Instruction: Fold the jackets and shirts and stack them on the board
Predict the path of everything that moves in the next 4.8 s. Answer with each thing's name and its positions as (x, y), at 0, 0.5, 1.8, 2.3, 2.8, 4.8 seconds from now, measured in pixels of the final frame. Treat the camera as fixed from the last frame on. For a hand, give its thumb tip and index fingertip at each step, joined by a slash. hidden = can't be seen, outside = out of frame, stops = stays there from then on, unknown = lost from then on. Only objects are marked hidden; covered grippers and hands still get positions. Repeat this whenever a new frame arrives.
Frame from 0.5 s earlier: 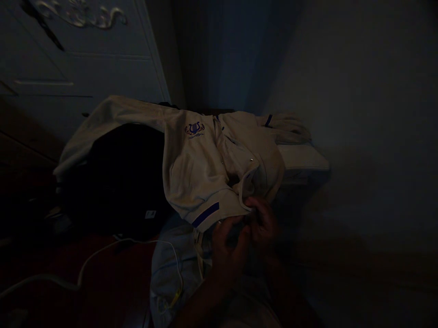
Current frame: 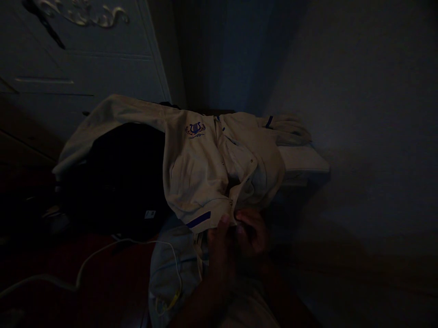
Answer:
left hand: (229, 215)/(231, 225) (225, 211)/(221, 212) (224, 209)/(215, 214) (228, 212)/(220, 215) (226, 214)/(215, 216) (215, 214)/(215, 214)
right hand: (239, 229)/(239, 220) (236, 206)/(242, 193) (235, 208)/(244, 201) (237, 207)/(242, 200) (237, 208)/(231, 204) (235, 214)/(231, 207)

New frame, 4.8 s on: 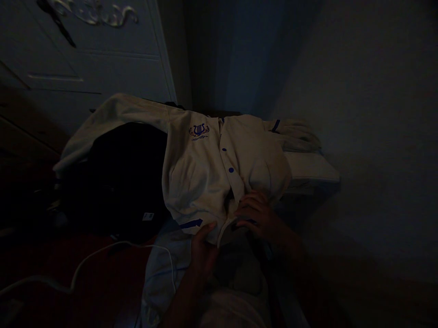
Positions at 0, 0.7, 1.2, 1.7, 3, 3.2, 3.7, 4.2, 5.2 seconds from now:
left hand: (215, 222)/(215, 221) (210, 230)/(211, 229) (231, 245)/(215, 269) (218, 199)/(218, 197) (226, 198)/(232, 199) (226, 199)/(233, 202) (224, 197)/(228, 205) (213, 171)/(216, 169) (221, 162)/(221, 171)
right hand: (236, 224)/(232, 216) (231, 205)/(233, 186) (238, 201)/(241, 189) (234, 202)/(237, 192) (234, 199)/(239, 190) (233, 199)/(237, 190) (230, 193)/(231, 185) (220, 173)/(222, 161) (225, 169)/(224, 166)

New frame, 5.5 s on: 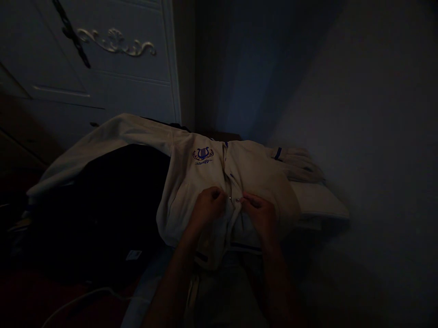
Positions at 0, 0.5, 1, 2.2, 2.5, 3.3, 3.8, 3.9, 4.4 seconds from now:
left hand: (227, 193)/(225, 200) (231, 195)/(227, 198) (229, 196)/(226, 194) (219, 171)/(216, 172) (222, 175)/(215, 175) (222, 172)/(216, 171) stops
right hand: (241, 198)/(240, 194) (236, 196)/(239, 193) (235, 196)/(236, 194) (225, 171)/(227, 166) (221, 179)/(224, 177) (221, 171)/(225, 169) (230, 170)/(232, 169) (228, 169)/(230, 169) (226, 170)/(228, 169)

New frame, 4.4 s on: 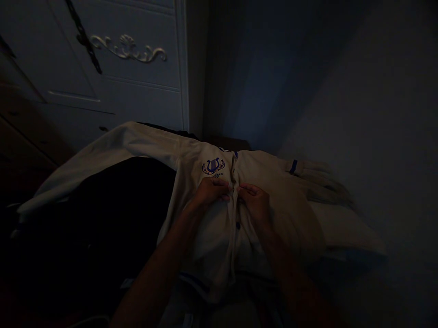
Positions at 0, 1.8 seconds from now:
left hand: (231, 189)/(228, 188) (232, 164)/(227, 163)
right hand: (237, 187)/(239, 185) (241, 159)/(238, 157)

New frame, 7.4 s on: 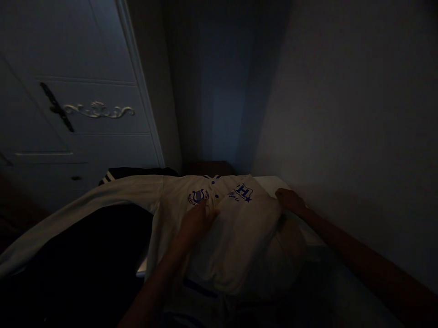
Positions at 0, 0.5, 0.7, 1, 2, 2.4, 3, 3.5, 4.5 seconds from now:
left hand: (219, 211)/(210, 204) (242, 233)/(237, 213) (243, 233)/(237, 213) (242, 224)/(238, 215) (245, 210)/(242, 200) (244, 209)/(242, 202) (206, 248)/(197, 233) (221, 317)/(223, 312) (147, 234)/(137, 227)
right hand: (273, 193)/(272, 197) (238, 183)/(242, 182) (239, 185)/(240, 183) unknown

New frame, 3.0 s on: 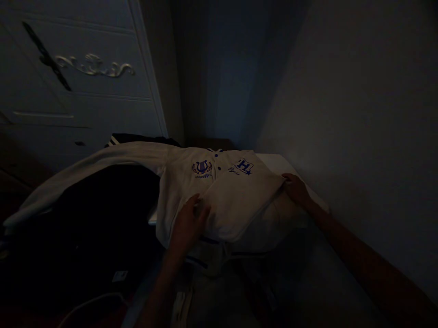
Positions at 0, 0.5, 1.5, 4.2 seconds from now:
cream varsity jacket with blue trim: (219, 202) (218, 204) (220, 202) (222, 213)
left hand: (209, 205)/(201, 194) (221, 252)/(221, 252) (156, 188)/(145, 184) (276, 165)/(276, 152)
right hand: (283, 183)/(280, 176) (264, 181)/(259, 178) (253, 155)/(253, 156) (270, 146)/(243, 150)

